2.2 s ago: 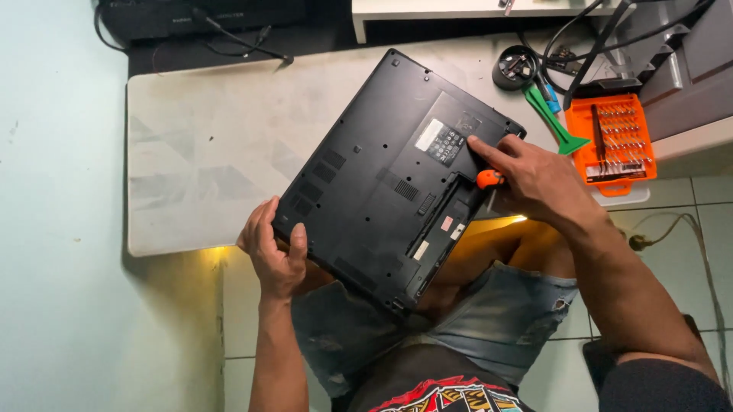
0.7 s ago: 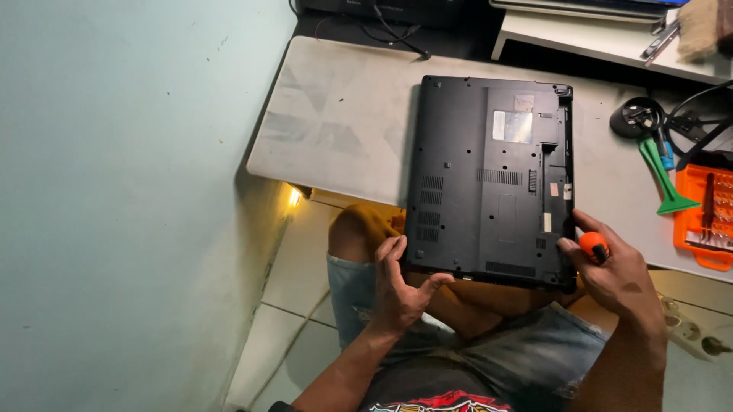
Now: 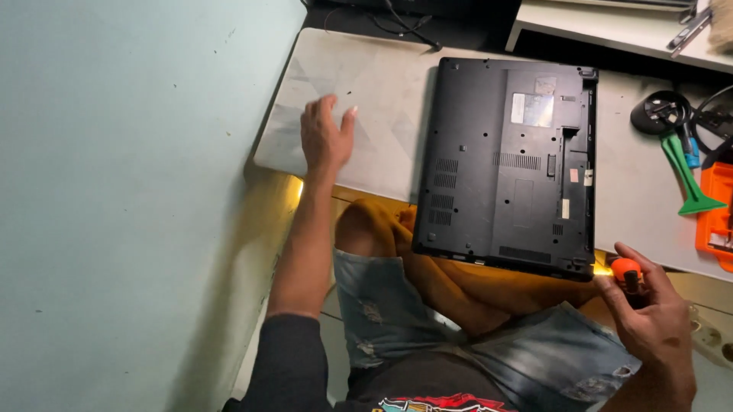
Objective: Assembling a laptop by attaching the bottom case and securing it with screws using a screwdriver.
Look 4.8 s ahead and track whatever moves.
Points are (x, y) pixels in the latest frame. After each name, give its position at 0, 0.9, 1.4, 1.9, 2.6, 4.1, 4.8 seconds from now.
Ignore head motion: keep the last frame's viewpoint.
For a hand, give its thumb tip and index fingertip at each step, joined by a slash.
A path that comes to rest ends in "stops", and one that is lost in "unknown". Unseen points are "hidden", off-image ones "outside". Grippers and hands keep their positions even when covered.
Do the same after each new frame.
orange and black screwdriver: (626, 276) (561, 297) (533, 294) (543, 310) (518, 279) (438, 240) (433, 245)
tiny black screw: (349, 93) hidden hidden (463, 284) (457, 258) hidden hidden
left hand: (353, 109)/(335, 100) (371, 178)/(369, 173) (434, 279)/(432, 266) (448, 274)/(447, 263) (449, 259)/(442, 249) (429, 256)/(414, 222) (430, 263)/(419, 231)
right hand: (600, 279)/(618, 246) (548, 313)/(556, 276) (534, 314)/(566, 280) (545, 327)/(584, 300) (508, 293)/(559, 277) (431, 261)/(449, 227) (434, 262)/(431, 247)

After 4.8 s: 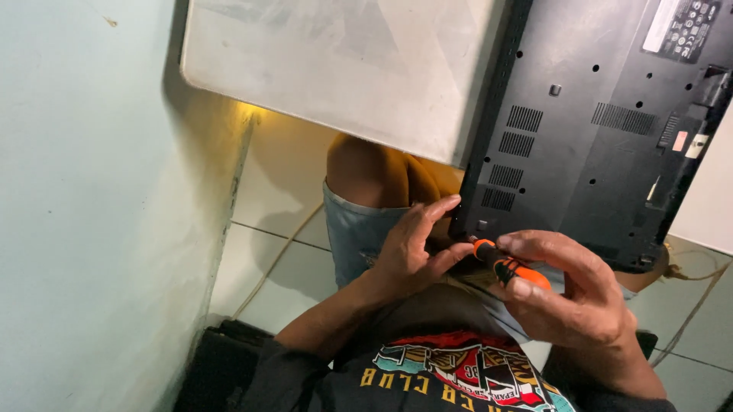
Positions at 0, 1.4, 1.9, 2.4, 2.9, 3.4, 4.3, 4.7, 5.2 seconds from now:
black laptop: (596, 120) (614, 95) (607, 91) (607, 91) (609, 90) (620, 92) (616, 111) (611, 114) (611, 117)
orange and black screwdriver: (510, 268) (532, 271) (537, 282) (549, 270) (535, 293) (518, 277) (560, 257) (525, 248) (516, 253)
left hand: (468, 248)/(455, 201) (443, 235)/(437, 190) (441, 216)/(429, 176) (448, 230)/(428, 177) (455, 229)/(438, 173) (455, 231)/(436, 174) (479, 244)/(454, 184) (477, 244)/(452, 183) (471, 246)/(452, 186)
right hand: (503, 285)/(515, 282) (528, 275)/(499, 270) (528, 294)/(506, 285) (533, 294)/(527, 264) (529, 293)/(526, 253) (533, 269)/(494, 268) (540, 269)/(612, 249) (508, 263)/(549, 241) (518, 271)/(510, 262)

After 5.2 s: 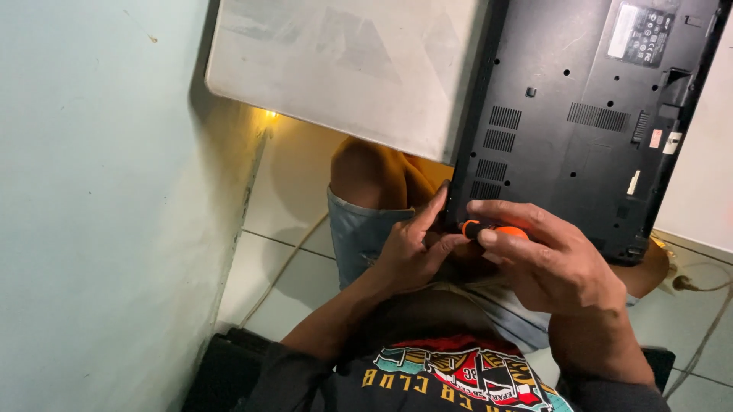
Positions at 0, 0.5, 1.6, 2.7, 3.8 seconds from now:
black laptop: (582, 117) (577, 117) (584, 113) (580, 113) (591, 100)
orange and black screwdriver: (493, 232) (490, 235) (504, 240) (505, 242) outside
left hand: (460, 238)/(443, 185) (457, 236)/(441, 189) (476, 217)/(456, 229) (470, 220)/(452, 232) (460, 214)/(435, 172)
right hand: (497, 251)/(485, 238) (476, 255)/(480, 232) (469, 261)/(462, 234) (483, 252)/(464, 231) outside

